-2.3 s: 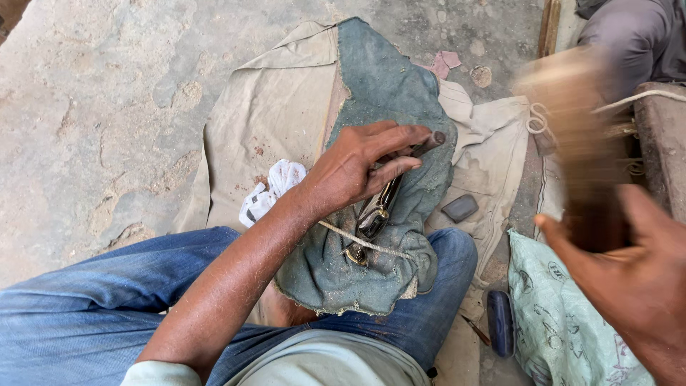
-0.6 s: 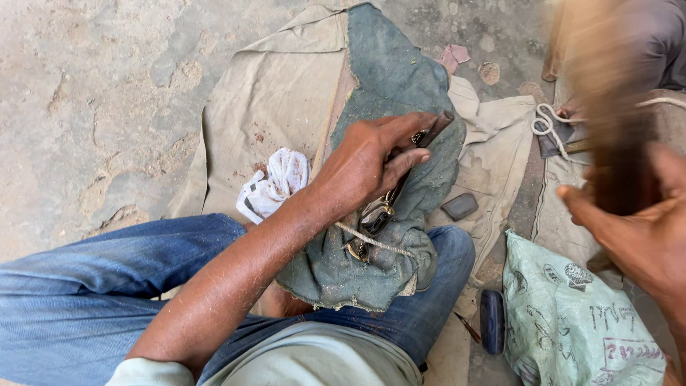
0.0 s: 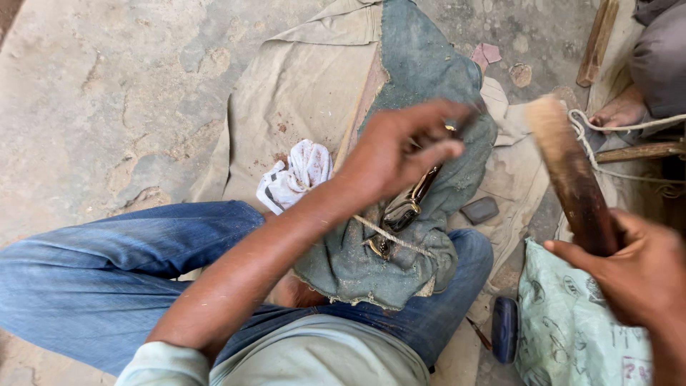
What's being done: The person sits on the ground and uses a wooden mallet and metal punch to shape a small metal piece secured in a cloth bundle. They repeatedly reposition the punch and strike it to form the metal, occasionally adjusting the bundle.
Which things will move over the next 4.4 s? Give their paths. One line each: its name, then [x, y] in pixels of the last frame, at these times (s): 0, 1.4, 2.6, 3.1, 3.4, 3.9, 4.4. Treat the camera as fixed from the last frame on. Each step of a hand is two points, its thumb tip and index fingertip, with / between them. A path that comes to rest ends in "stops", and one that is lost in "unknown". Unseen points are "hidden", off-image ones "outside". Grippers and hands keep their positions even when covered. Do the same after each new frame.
wooden mallet stick: [577, 188] [584, 91] [673, 155] [660, 126] [660, 142] [664, 122] [636, 140]
metal punch: [461, 123] [454, 131] [463, 138] [457, 135] [463, 148] [456, 143] [463, 153]
left hand: [452, 147]/[466, 111] [444, 164]/[454, 125] [446, 166]/[463, 128] [446, 164]/[459, 117] [446, 170]/[466, 129] [444, 171]/[457, 129] [448, 172]/[469, 133]
right hand: [553, 251]/[572, 242] [592, 166]/[594, 134] [596, 197]/[611, 171] [596, 191]/[619, 157] [587, 208]/[601, 188] [589, 190]/[599, 148] [581, 215]/[589, 180]

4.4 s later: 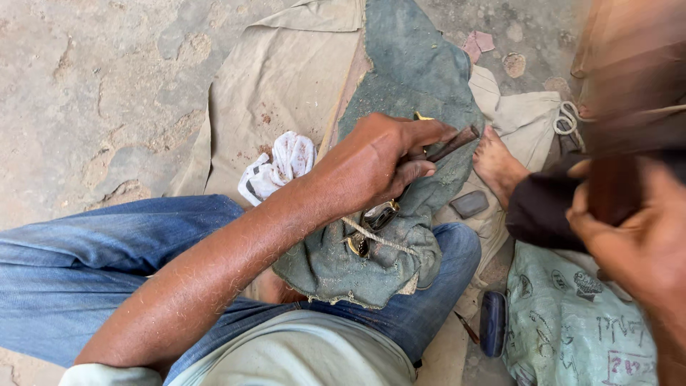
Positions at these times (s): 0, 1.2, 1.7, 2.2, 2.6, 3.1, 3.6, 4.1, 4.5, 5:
wooden mallet stick: [627, 134] [539, 156] [579, 151] [564, 152] [647, 203] [547, 234] [521, 282] [522, 273] [610, 263] [544, 244]
metal punch: [449, 147] [442, 154] [440, 157] [436, 153] [430, 145] [393, 185] [389, 204] [392, 200] [395, 197] [402, 183]
left hand: [434, 167]/[455, 126] [430, 179]/[445, 136] [426, 181]/[446, 138] [422, 180]/[434, 141] [423, 179]/[438, 135] [399, 201]/[398, 172] [397, 210]/[399, 191] [397, 214]/[400, 196] [395, 203]/[407, 185] [400, 199]/[406, 174]
right hand: [569, 210]/[579, 175] [570, 226]/[577, 200] [578, 224]/[586, 194] [576, 230]/[588, 218] [571, 250]/[597, 227] [639, 282]/[650, 278] [626, 310]/[632, 276] [634, 311]/[639, 289] [629, 298]/[662, 282] [616, 293]/[627, 279]

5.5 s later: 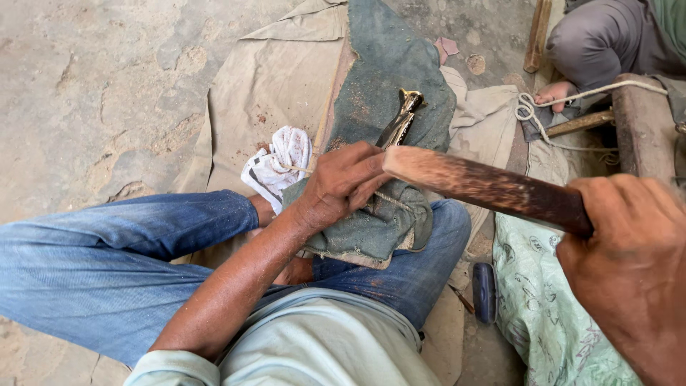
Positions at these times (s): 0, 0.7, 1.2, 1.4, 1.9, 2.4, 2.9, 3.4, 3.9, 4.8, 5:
wooden mallet stick: [495, 191] [517, 178] [453, 226] [484, 189] [433, 203] [461, 229] [491, 258] [526, 291] [566, 292] [548, 201] [603, 174]
metal punch: [391, 152] [388, 150] hidden hidden hidden hidden hidden [352, 155] [384, 152] [402, 155] [404, 157]
left hand: [391, 177]/[397, 158] [393, 173]/[402, 150] [319, 218]/[323, 218] [319, 220]/[321, 221] [321, 222]/[321, 226] [318, 220]/[316, 227] [388, 263]/[396, 262] [358, 184]/[361, 158] [389, 175]/[388, 143] [395, 177]/[402, 144] [393, 177]/[400, 147]
right hand: [581, 220]/[582, 202] [548, 204]/[550, 200] [417, 237]/[431, 219] [435, 217]/[454, 201] [383, 219]/[397, 209] [420, 239]/[433, 233] [428, 257]/[440, 252] [506, 292]/[516, 287] [536, 292]/[577, 246] [535, 244]/[549, 227] [535, 240]/[548, 234]

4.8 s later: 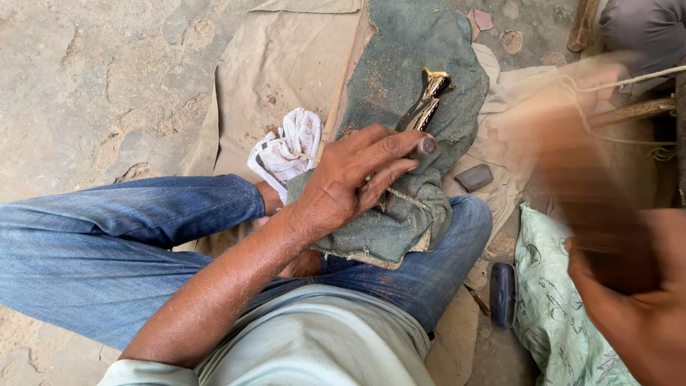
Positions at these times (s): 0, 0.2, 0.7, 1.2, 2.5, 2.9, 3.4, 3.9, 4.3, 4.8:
wooden mallet stick: [590, 204] [663, 177] [556, 204] [627, 183] outside [556, 185] [531, 196] [524, 194] [538, 216] [491, 212]
metal punch: [422, 147] [424, 149] [427, 147] [380, 108] [435, 145] [443, 150] [424, 161] [407, 170] [395, 177] [387, 178]
left hand: [412, 171]/[422, 134] [410, 171]/[421, 137] [414, 168]/[428, 137] [392, 142]/[391, 103] [417, 165]/[434, 131] [419, 170]/[435, 140] [409, 176]/[420, 148] [407, 175]/[421, 148] [393, 181]/[401, 164] [380, 181]/[394, 163]
right hand: [568, 251]/[587, 233] [569, 248]/[585, 242] [577, 258]/[597, 235] [542, 245]/[558, 230] [599, 229]/[624, 222] [603, 250]/[617, 233] [594, 236]/[612, 212] [588, 240]/[601, 228] [585, 233]/[592, 223] [581, 251]/[584, 232]

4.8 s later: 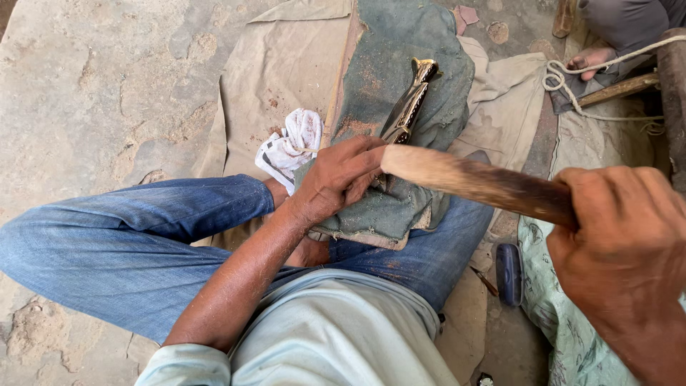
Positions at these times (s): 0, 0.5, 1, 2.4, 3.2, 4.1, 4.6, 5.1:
wooden mallet stick: [488, 188] [476, 197] [550, 196] [504, 180] [528, 166] [606, 194] [599, 175] [549, 177]
metal punch: [387, 163] [381, 164] [374, 165] [370, 179] [393, 120] [411, 150] [408, 142] [359, 97]
left hand: [380, 168]/[392, 148] [382, 178]/[391, 163] [377, 168]/[383, 152] [368, 176]/[380, 159] [402, 140]/[402, 109] [403, 149]/[416, 131] [402, 149]/[414, 128] [370, 121]/[369, 102]
right hand: [574, 216]/[574, 195] [564, 208]/[566, 193] [548, 207]/[570, 199] [548, 181]/[552, 178] [581, 188]/[589, 173] [600, 208]/[620, 181] [594, 202]/[609, 164] [501, 219]/[516, 200]

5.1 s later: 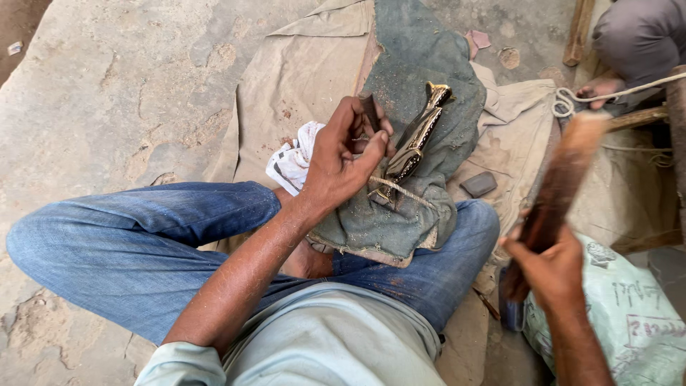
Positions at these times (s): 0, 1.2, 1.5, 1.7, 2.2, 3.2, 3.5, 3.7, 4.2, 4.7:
wooden mallet stick: [554, 204] hidden hidden hidden hidden hidden hidden hidden [489, 269] [659, 167]
metal punch: [371, 116] hidden hidden hidden hidden [358, 175] [354, 168] [326, 145] [414, 87] [456, 93]
shiny black and gold metal piece: [412, 145] [370, 147] [379, 136] [385, 135] [364, 104] [398, 148] stops
left hand: [381, 139]/[381, 121] [330, 149]/[325, 132] [327, 159]/[338, 128] [371, 192]/[349, 136] [355, 173]/[335, 99] [377, 200]/[375, 145] [373, 196]/[364, 136] [335, 162]/[335, 142] [416, 116]/[416, 96] [442, 118]/[460, 72]
right hand: [505, 242]/[521, 224] [383, 193]/[403, 164] [376, 177]/[401, 150] [394, 179]/[416, 143] [364, 199]/[381, 151] [442, 217]/[454, 200] [402, 207]/[403, 188] [392, 204]/[400, 182] [464, 269]/[471, 260] [574, 221]/[598, 212]

